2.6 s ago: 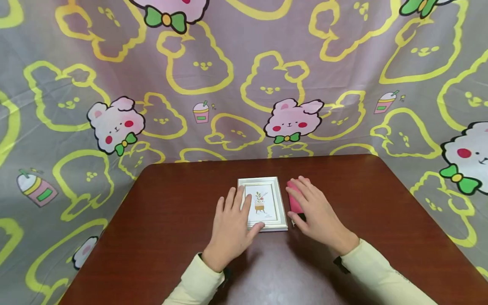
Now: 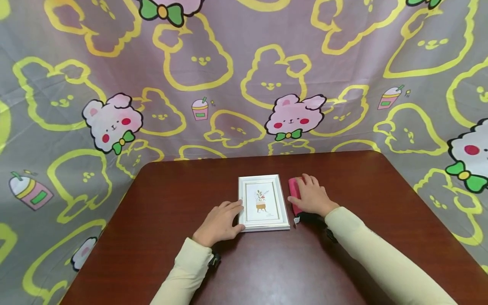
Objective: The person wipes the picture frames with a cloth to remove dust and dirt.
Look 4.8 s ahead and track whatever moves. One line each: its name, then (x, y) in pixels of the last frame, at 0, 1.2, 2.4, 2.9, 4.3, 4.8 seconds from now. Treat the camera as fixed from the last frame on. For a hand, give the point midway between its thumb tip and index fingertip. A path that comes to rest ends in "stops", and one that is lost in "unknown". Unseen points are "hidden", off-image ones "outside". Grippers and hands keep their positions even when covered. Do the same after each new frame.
pink cleaning cloth: (299, 196) (302, 193) (288, 185) (279, 188) (280, 202) (282, 213)
right hand: (293, 189) (300, 188) (286, 180) (274, 187) (278, 202) (280, 216)

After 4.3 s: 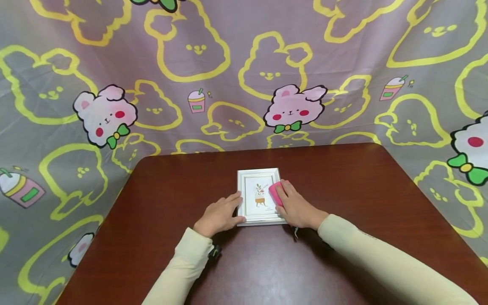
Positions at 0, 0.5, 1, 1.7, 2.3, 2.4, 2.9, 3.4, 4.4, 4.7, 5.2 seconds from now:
pink cleaning cloth: (279, 197) (281, 208) (279, 205) (281, 207) (277, 181) (278, 180) (278, 184) (281, 201) (277, 181) (276, 177) (279, 188)
right hand: (277, 197) (279, 210) (278, 209) (280, 210) (274, 181) (275, 180) (277, 185) (280, 204) (275, 180) (274, 176) (277, 186)

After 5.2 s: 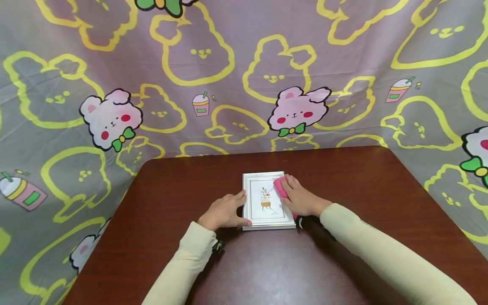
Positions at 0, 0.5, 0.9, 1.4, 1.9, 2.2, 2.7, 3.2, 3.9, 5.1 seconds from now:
pink cleaning cloth: (284, 191) (288, 206) (288, 202) (284, 184) (284, 183) (285, 192) (288, 210) (287, 204) (282, 184) (271, 175)
right hand: (281, 189) (287, 209) (286, 205) (282, 185) (281, 184) (283, 194) (285, 214) (285, 208) (281, 184) (271, 175)

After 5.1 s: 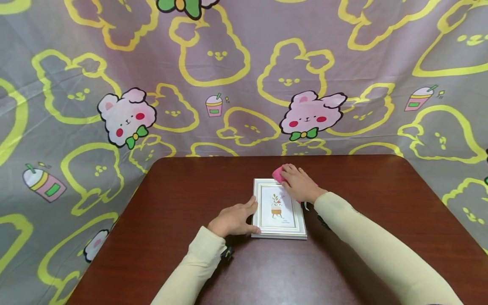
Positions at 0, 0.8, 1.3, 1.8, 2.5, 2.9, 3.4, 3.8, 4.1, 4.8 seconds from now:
pink cleaning cloth: (282, 177) (287, 181) (282, 179) (262, 179) (284, 180) (287, 180) (273, 180) (262, 181) (263, 181) (283, 180)
right hand: (282, 177) (287, 183) (281, 185) (263, 186) (285, 185) (286, 185) (274, 184) (263, 184) (263, 185) (282, 185)

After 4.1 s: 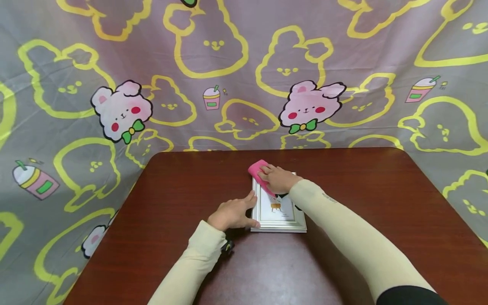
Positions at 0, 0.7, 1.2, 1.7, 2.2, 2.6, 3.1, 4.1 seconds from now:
pink cleaning cloth: (262, 175) (282, 175) (281, 174) (264, 175) (261, 176) (277, 176) (285, 175) (261, 176)
right hand: (262, 180) (282, 180) (280, 181) (264, 180) (262, 178) (278, 179) (285, 177) (261, 177)

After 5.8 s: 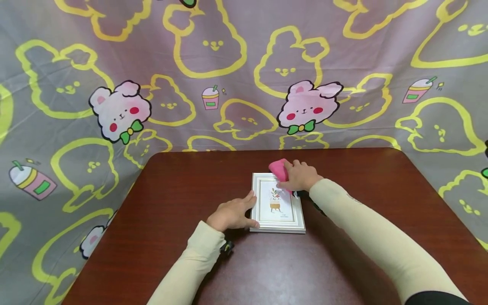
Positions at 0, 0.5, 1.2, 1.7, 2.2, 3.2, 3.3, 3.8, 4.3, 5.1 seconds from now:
pink cleaning cloth: (282, 174) (282, 174) (284, 186) (285, 187) (283, 187) (283, 206) (282, 205) (280, 189) (280, 187) (281, 206)
right hand: (282, 174) (285, 176) (278, 192) (273, 193) (270, 194) (269, 216) (269, 214) (266, 197) (266, 195) (267, 217)

